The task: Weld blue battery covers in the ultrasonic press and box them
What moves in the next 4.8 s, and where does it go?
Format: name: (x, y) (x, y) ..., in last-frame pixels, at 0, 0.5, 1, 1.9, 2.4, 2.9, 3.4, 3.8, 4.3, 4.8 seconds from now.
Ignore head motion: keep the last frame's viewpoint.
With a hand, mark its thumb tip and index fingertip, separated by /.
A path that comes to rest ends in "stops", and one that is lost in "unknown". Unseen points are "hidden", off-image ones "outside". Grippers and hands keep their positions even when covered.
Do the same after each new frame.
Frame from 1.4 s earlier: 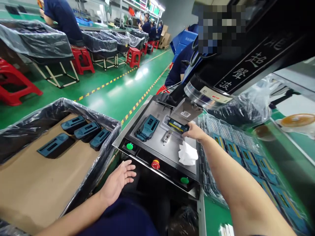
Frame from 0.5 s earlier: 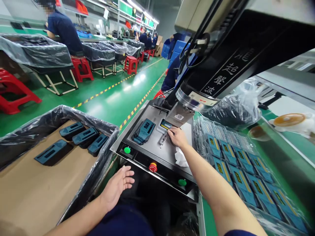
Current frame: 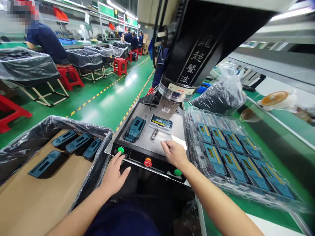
blue battery cover with yellow strip: (161, 122) (161, 122) (161, 122) (161, 122) (161, 122) (160, 121) (160, 121) (159, 124) (153, 188) (148, 191)
left hand: (129, 167)/(126, 156) (134, 168)/(130, 156) (141, 181)/(138, 172) (130, 193)/(133, 172) (131, 192)/(129, 175) (126, 192)/(124, 178) (128, 192)/(127, 178) (128, 186)/(129, 176) (148, 174)/(147, 167) (147, 177)/(143, 175)
right hand: (163, 142)/(163, 146) (174, 169)/(173, 174) (176, 172)/(174, 175) (178, 171)/(174, 173) (177, 152)/(175, 152) (163, 126)/(163, 125) (162, 124)/(161, 126) (162, 131)/(162, 133) (156, 177)/(156, 182) (151, 184)/(149, 184)

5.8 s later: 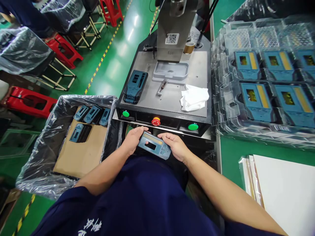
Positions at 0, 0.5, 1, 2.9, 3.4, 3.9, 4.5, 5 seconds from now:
blue battery cover with yellow strip: (155, 146) (150, 143) (237, 82) (242, 36) stops
blue battery cover: (135, 85) (135, 85) (135, 85) (138, 81) (144, 106) (151, 139) (154, 146) (160, 148)
left hand: (146, 126)/(149, 130) (148, 131)/(146, 129) (148, 128)/(149, 126) (148, 91)/(134, 80) unknown
right hand: (161, 137)/(158, 137) (160, 158)/(157, 136) (244, 102)/(264, 77) outside outside unknown

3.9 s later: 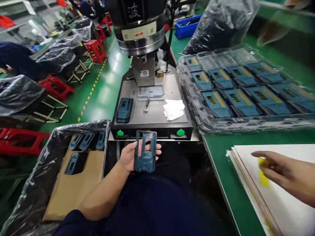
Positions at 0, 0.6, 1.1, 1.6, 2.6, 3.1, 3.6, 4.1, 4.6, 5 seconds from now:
blue battery cover: (146, 151) (150, 157) (156, 159) (156, 159) (152, 140) (158, 94) (152, 91) (149, 92) (152, 91) (152, 91)
yellow strip: hidden (163, 145) (159, 144) (151, 152) (142, 142) (155, 98) (148, 94) (143, 95) stops
left hand: (138, 141)/(153, 139) (141, 142)/(154, 146) (147, 143)/(161, 145) (149, 144)/(161, 147) (136, 150)/(140, 137) (129, 153)/(131, 145) (121, 153)/(125, 147) (125, 150)/(129, 146) (125, 147)/(121, 135) (134, 146)/(127, 133)

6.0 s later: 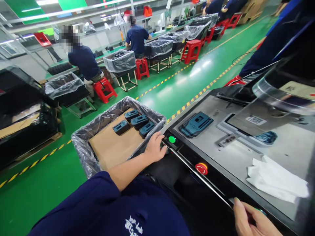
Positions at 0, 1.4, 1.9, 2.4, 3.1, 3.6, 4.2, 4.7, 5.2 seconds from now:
blue battery cover: (253, 131) (250, 126) (251, 126) (232, 186) (197, 201) (195, 201) (191, 198) stops
left hand: (165, 147)/(164, 136) (153, 145)/(148, 138) (152, 145)/(149, 136) (167, 160)/(166, 144) (195, 192)/(187, 184) (193, 185)/(184, 185) (196, 199)/(184, 163) (191, 176)/(186, 171) (192, 179)/(188, 175)
right hand: (237, 200)/(240, 200) (254, 134)/(256, 135) (257, 133)/(255, 135) (250, 202)/(247, 206) (205, 199)/(203, 193) (200, 197)/(199, 194) (204, 197)/(194, 189) (199, 199)/(198, 188) (192, 195)/(195, 190)

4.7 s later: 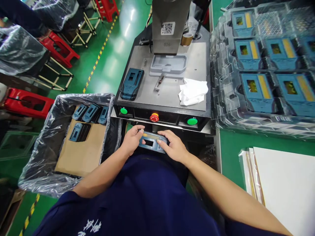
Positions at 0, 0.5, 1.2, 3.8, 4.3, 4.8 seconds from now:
blue battery cover: (153, 142) (153, 144) (151, 141) (270, 19) stops
blue battery cover: (131, 83) (131, 83) (131, 83) hidden hidden (126, 91)
yellow strip: (152, 137) (151, 139) (148, 134) (277, 16) stops
left hand: (146, 130)/(145, 128) (147, 132)/(147, 130) (140, 125)/(142, 127) unknown
right hand: (159, 140)/(157, 133) (155, 141)/(157, 136) (161, 152)/(157, 132) outside outside unknown

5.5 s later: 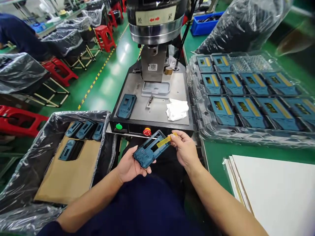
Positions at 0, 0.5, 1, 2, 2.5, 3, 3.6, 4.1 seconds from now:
blue battery cover: (151, 149) (150, 164) (146, 156) (145, 154) (152, 157) (150, 157) (146, 148) (165, 92)
yellow strip: (166, 140) (159, 149) (154, 145) (152, 143) (149, 147) (145, 146) (140, 143) (160, 95)
left hand: (138, 146)/(154, 153) (148, 147)/(161, 154) (140, 141)/(154, 143) (137, 139)/(152, 143) (145, 142)/(160, 145) unknown
right hand: (172, 134)/(173, 131) (164, 139)/(163, 138) (163, 145)/(162, 142) (161, 147)/(159, 145) (154, 163)/(145, 162) (149, 165)/(142, 163) (148, 163)/(150, 138) (172, 100)/(170, 87)

